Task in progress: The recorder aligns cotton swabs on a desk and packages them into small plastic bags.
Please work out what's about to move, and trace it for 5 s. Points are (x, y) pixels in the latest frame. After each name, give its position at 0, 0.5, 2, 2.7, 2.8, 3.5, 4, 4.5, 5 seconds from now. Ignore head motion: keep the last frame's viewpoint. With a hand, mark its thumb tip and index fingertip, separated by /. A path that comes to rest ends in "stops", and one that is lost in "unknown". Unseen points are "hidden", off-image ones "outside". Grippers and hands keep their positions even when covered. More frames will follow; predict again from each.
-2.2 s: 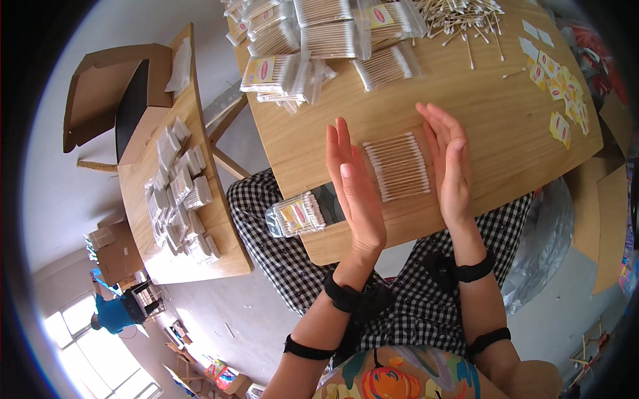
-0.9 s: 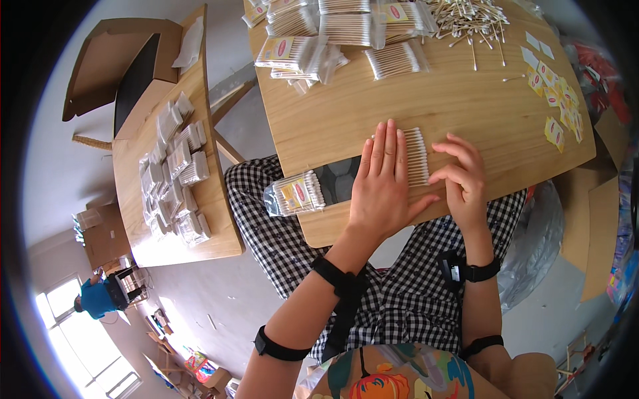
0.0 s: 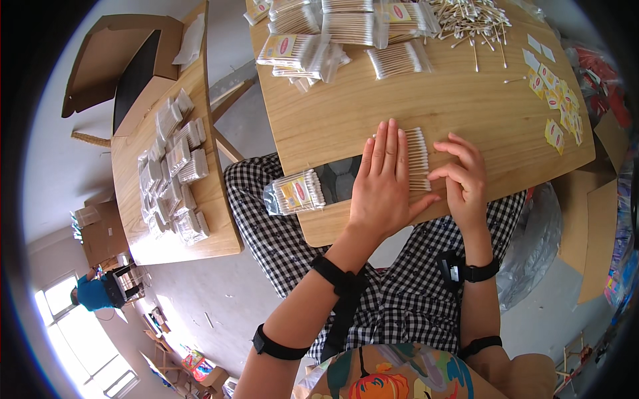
row of wooden cotton swabs: hidden hidden (413, 168) (413, 169) (412, 169) (398, 177) (372, 173) (350, 174) (336, 175)
small row of wooden cotton swabs: hidden hidden (415, 141) (413, 136) (413, 136) (424, 107) stops
right hand: (448, 171)/(436, 176) (450, 169)/(436, 169) (448, 150)/(437, 155) (441, 149)/(431, 150) (439, 148)/(431, 149) (438, 137)/(448, 108) (385, 141)/(383, 107) (371, 140)/(354, 108) (359, 141)/(347, 111)

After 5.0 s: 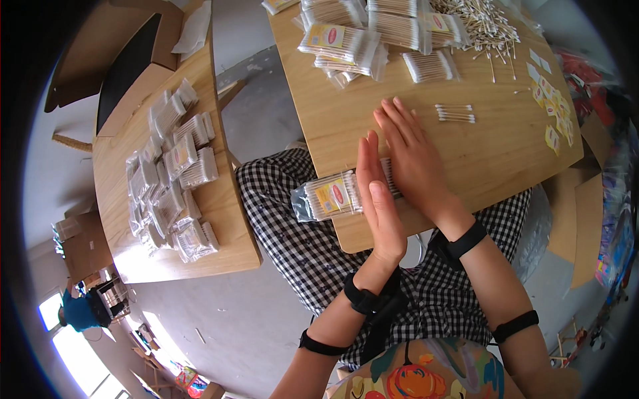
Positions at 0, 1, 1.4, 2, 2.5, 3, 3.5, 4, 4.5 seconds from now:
clear bag of cotton swabs with yellow label: (327, 197) (344, 190) (345, 193) (342, 193) (338, 193) (329, 197) stops
row of wooden cotton swabs: (388, 177) (371, 184) (357, 190) hidden hidden hidden hidden hidden hidden
small row of wooden cotton swabs: (455, 114) (455, 114) (455, 114) (455, 114) (455, 114) (449, 120) (452, 152) (453, 152) (453, 158)
small bunch of loose cotton swabs: hidden hidden hidden hidden hidden hidden hidden (490, 65) (477, 132)
left hand: (362, 184)/(355, 138) (311, 160)/(319, 183) (310, 159)/(326, 179) (313, 161)/(323, 180) (350, 215)/(332, 173) (425, 179)/(423, 135) (442, 161)/(444, 136) (446, 163)/(448, 141) (448, 170)/(446, 128)
right hand: (391, 144)/(381, 112) (383, 148)/(367, 116) (367, 154)/(352, 122) (321, 168)/(320, 130) (366, 166)/(353, 132) (452, 139)/(453, 108) (475, 69)/(507, 64) (484, 70)/(494, 67) (483, 140)/(488, 137)

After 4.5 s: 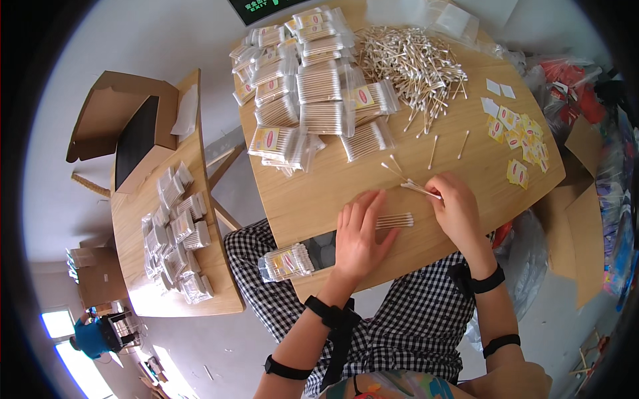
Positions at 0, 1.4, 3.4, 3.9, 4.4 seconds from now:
small row of wooden cotton swabs: (392, 220) (391, 220) (400, 230) (386, 235) (382, 236)
small bunch of loose cotton swabs: (421, 190) (391, 211) hidden hidden hidden
left hand: (395, 230)/(382, 195) (378, 227)/(374, 196) (427, 251)/(385, 206) (336, 238)/(318, 205) (343, 236)/(333, 195)
right hand: (430, 196)/(433, 192) (437, 170)/(454, 154) (438, 208)/(432, 200) (497, 221)/(491, 202) (428, 217)/(417, 188)

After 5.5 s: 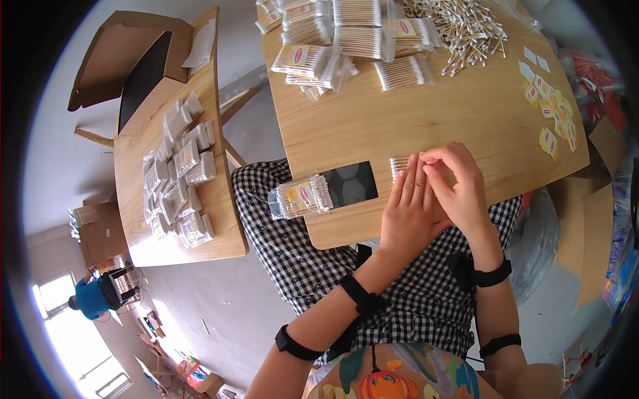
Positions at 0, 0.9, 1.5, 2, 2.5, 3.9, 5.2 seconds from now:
small row of wooden cotton swabs: (406, 170) (424, 167) (423, 177) (413, 176) (413, 176) hidden (422, 171)
single cotton swab: hidden (412, 154) (550, 185) hidden hidden hidden hidden
left hand: (453, 220)/(427, 168) (462, 220)/(441, 172) (447, 200)/(410, 139) (363, 173)/(348, 137) (368, 179)/(346, 137) unknown
right hand: (428, 166)/(430, 161) (415, 158)/(417, 152) (552, 188)/(554, 183) (529, 182)/(512, 151) (481, 165)/(462, 135) (448, 184)/(443, 192) (552, 211)/(553, 204)

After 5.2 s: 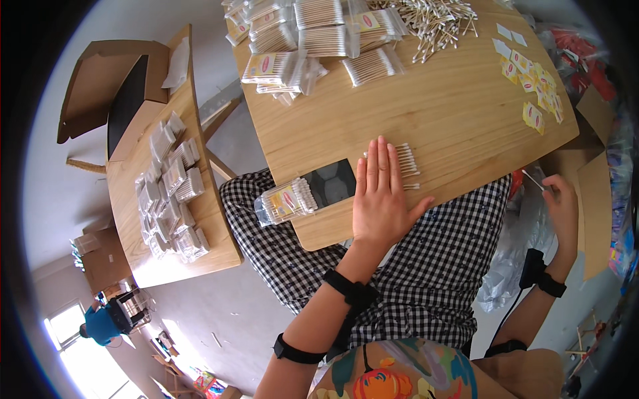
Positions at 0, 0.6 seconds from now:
right hand: (544, 186)/(544, 179) (428, 160)/(422, 167)

